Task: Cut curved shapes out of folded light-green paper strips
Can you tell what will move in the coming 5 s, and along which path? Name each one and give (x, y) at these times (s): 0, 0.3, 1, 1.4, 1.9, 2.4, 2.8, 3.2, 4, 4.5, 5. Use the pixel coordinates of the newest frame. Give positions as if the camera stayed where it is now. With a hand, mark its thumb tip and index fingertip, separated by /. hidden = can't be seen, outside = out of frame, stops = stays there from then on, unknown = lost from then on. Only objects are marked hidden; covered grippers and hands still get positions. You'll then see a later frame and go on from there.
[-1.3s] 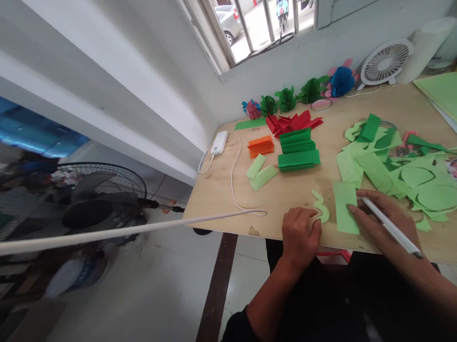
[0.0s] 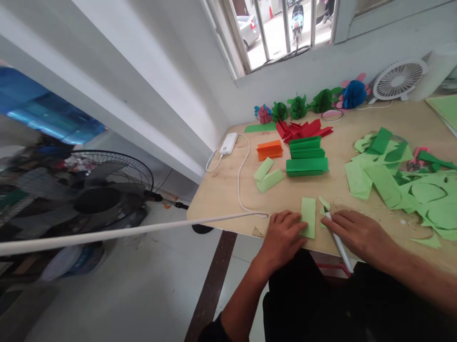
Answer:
white marker pen: (338, 241) (340, 233) (341, 249) (340, 249) (342, 247) (342, 242) (359, 244) (372, 236) (394, 244) (393, 262) (365, 238)
folded light-green paper strip: (308, 218) (313, 215) (327, 211) (327, 212) (328, 211) (329, 213) (332, 212) (342, 208) (349, 228) (337, 240) (340, 224)
curved light-green paper cutout: (325, 207) (325, 208) (324, 215) (324, 216) (325, 215) (301, 208) stops
left hand: (304, 240)/(308, 228) (309, 235)/(311, 228) (325, 233)/(329, 227) (313, 220)/(318, 212) (314, 220)/(320, 210) (298, 218)/(301, 209) (330, 223)/(324, 229) (346, 227)/(341, 237) (340, 218)/(330, 214) (332, 214)/(323, 227) (290, 220)/(294, 212)
right hand: (337, 226)/(319, 222) (340, 219)/(329, 214) (344, 238)/(330, 224) (342, 240)/(328, 225) (344, 238)/(332, 224) (343, 236)/(337, 220) (348, 235)/(347, 220) (347, 220)/(350, 209) (340, 217)/(337, 214) (346, 231)/(343, 227) (341, 217)/(344, 213)

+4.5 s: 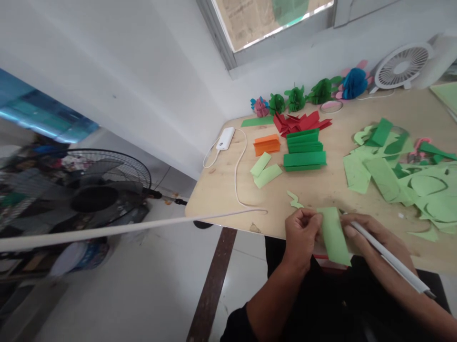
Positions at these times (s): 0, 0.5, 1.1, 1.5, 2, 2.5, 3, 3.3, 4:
white marker pen: (390, 257) (363, 233) (356, 247) (344, 241) (338, 235) (351, 239) (345, 241) stops
folded light-green paper strip: (334, 236) (337, 219) (330, 213) (327, 208) stops
curved light-green paper cutout: (296, 201) (296, 201) (299, 209) (300, 211) (311, 208) (324, 209) (323, 211) stops
left hand: (329, 210)/(321, 222) (288, 215)/(292, 207) (288, 208)/(292, 207) (290, 208)/(293, 210) (304, 207)/(302, 210) (318, 205)/(320, 209) (324, 217)/(321, 211) (324, 218)/(322, 211) (322, 214)/(322, 211)
right hand: (343, 226)/(340, 222) (338, 212)/(342, 208) (342, 239)/(333, 222) (336, 231)/(329, 220) (329, 225)/(326, 214) (339, 225)/(333, 213) (337, 229)/(327, 214) stops

